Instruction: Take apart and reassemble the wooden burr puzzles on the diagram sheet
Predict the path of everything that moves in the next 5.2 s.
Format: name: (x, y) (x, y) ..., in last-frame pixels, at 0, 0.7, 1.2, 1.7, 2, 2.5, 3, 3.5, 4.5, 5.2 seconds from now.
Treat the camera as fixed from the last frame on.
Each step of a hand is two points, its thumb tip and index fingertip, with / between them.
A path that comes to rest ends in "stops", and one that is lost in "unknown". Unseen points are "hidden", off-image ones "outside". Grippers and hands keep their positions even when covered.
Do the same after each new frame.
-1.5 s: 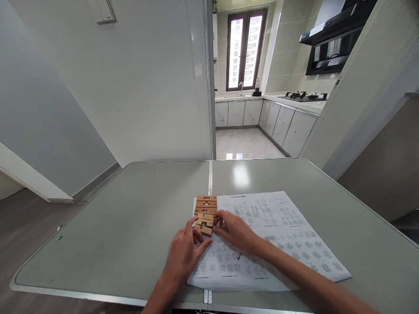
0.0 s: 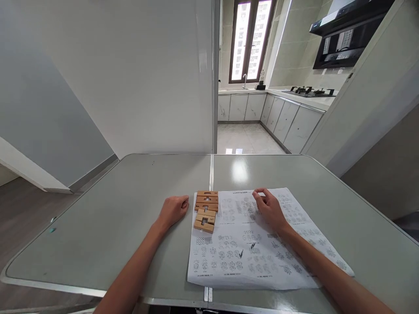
left hand: (183, 205)/(181, 209) (184, 203)/(181, 207) (197, 198)/(197, 194) (201, 203)/(203, 192) (200, 203)/(202, 192) (202, 204)/(201, 190) (204, 205)/(205, 193) (203, 205)/(206, 195) (200, 210)/(207, 201) (203, 202)/(206, 201)

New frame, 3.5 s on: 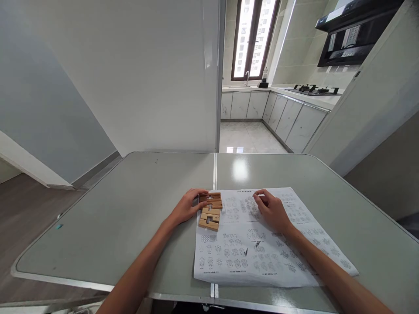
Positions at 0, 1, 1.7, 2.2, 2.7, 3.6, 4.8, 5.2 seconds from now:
light notched wooden bar: (211, 211) (211, 211) (211, 211) (211, 211) (211, 210) (210, 209) (203, 193) (203, 193)
light notched wooden bar: (209, 218) (209, 218) (209, 218) (209, 218) (209, 218) (209, 214) (203, 198) (203, 198)
light notched wooden bar: (208, 225) (208, 225) (208, 225) (208, 225) (208, 225) (210, 221) (205, 202) (205, 202)
dark slotted wooden slat: (210, 196) (211, 196) (212, 194) (214, 192) (240, 186) (254, 189) (244, 200) (234, 208)
dark slotted wooden slat: (211, 201) (212, 200) (213, 197) (215, 196) (242, 190) (257, 192) (250, 205) (246, 209)
dark slotted wooden slat: (213, 206) (214, 205) (215, 200) (217, 198) (252, 192) (270, 195) (265, 210) (263, 213)
left hand: (207, 203)/(210, 193) (204, 208)/(211, 199) (207, 200)/(210, 199) (211, 199)/(207, 198) (236, 197)/(235, 194) (214, 227)/(215, 201) (249, 206)/(244, 208) (244, 205)/(236, 211)
right hand: (254, 196)/(255, 201) (254, 196)/(254, 201) (253, 196)/(253, 201) (253, 196)/(252, 201) (250, 196)/(246, 192) (261, 186)/(261, 195) (252, 196)/(244, 198) (248, 200)/(243, 203)

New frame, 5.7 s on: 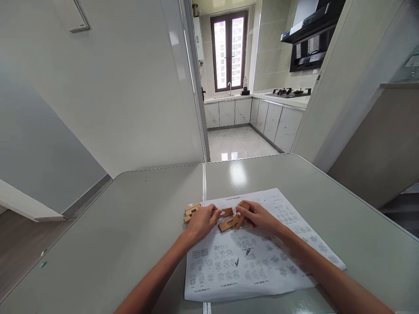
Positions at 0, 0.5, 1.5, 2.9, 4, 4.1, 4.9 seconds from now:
dark slotted wooden slat: (226, 213) (227, 214) (229, 209) (216, 203) (226, 206) (226, 205) (230, 211)
dark slotted wooden slat: (239, 220) (236, 215) (240, 197) (222, 211) stops
left hand: (221, 210)/(219, 217) (223, 216)/(220, 213) (229, 213)/(230, 221) (215, 214)/(217, 201) (219, 219)/(225, 201) (220, 220)/(227, 202) (223, 223)/(231, 207)
right hand: (236, 207)/(240, 216) (241, 200)/(239, 210) (246, 195)/(245, 204) (228, 216)/(226, 223) (228, 216)/(232, 227) (228, 216)/(230, 227) (227, 218)/(227, 228)

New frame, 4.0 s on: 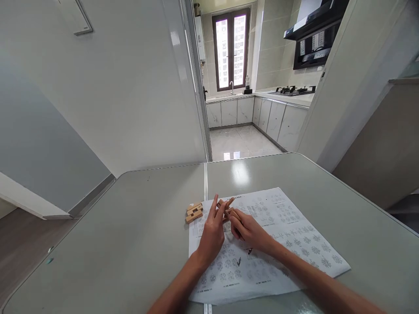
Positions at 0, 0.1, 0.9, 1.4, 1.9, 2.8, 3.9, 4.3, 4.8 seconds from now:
dark slotted wooden slat: (227, 205) (227, 205) (232, 210) (231, 210) (230, 211) (228, 215) (217, 211) (219, 209) (219, 216)
dark slotted wooden slat: (224, 208) (224, 207) (225, 209) (223, 207) (223, 208) (218, 210) (209, 210) (214, 215) (220, 225)
dark slotted wooden slat: (226, 220) (226, 220) hidden hidden hidden hidden (223, 208) (223, 206) (221, 212)
left hand: (220, 218)/(227, 200) (221, 220)/(228, 202) (224, 223)/(232, 207) (222, 222)/(231, 208) (222, 221)/(229, 208) (222, 210)/(230, 213) (212, 209)/(218, 205) (219, 216)/(220, 206) (219, 220)/(221, 213)
right hand: (229, 215)/(234, 226) (229, 215)/(231, 226) (228, 217)/(229, 228) (227, 219)/(226, 228) (226, 219)/(227, 228) (228, 222)/(226, 231) (236, 209)/(238, 216) (237, 208)/(228, 205) (235, 213)/(228, 211)

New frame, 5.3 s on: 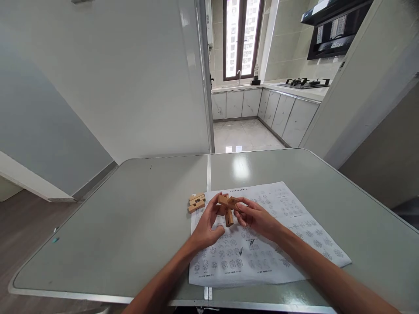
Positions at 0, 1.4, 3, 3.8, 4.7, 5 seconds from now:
light notched wooden bar: (196, 198) (196, 198) (196, 199) (208, 211) (211, 208) (219, 202)
light notched wooden bar: (196, 202) (196, 202) (196, 204) (212, 216) (234, 207) (237, 203)
light notched wooden bar: (196, 208) (196, 208) (196, 209) (213, 225) (219, 223) (219, 223)
dark slotted wooden slat: (223, 209) (227, 212) (276, 183) stops
dark slotted wooden slat: (229, 217) (228, 220) (273, 184) (276, 187) stops
dark slotted wooden slat: (227, 201) (223, 210) (270, 178) stops
left hand: (230, 225)/(224, 193) (235, 234)/(222, 193) (202, 209)/(196, 192) (216, 238)/(209, 207) (216, 223)/(211, 200) (228, 212)/(219, 196)
right hand: (238, 204)/(233, 204) (236, 212)/(236, 216) (270, 183)/(273, 183) (258, 186)/(261, 190) (232, 220)/(230, 201) (235, 212)/(234, 193)

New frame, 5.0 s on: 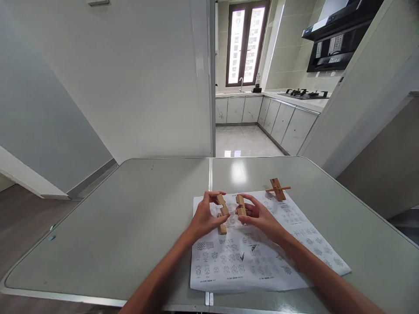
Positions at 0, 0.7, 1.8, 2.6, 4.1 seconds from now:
light notched wooden bar: (223, 205) (219, 206) (224, 208) (224, 208) (207, 209)
light notched wooden bar: (241, 207) (242, 206) (246, 205) (251, 206) (235, 226)
left hand: (231, 216)/(222, 199) (229, 217)/(220, 195) (236, 222)/(227, 198) (235, 222)/(224, 200) (216, 217)/(209, 200)
right hand: (238, 216)/(236, 197) (240, 213)/(237, 194) (251, 200)/(236, 205) (260, 194)/(241, 208) (239, 228)/(237, 224)

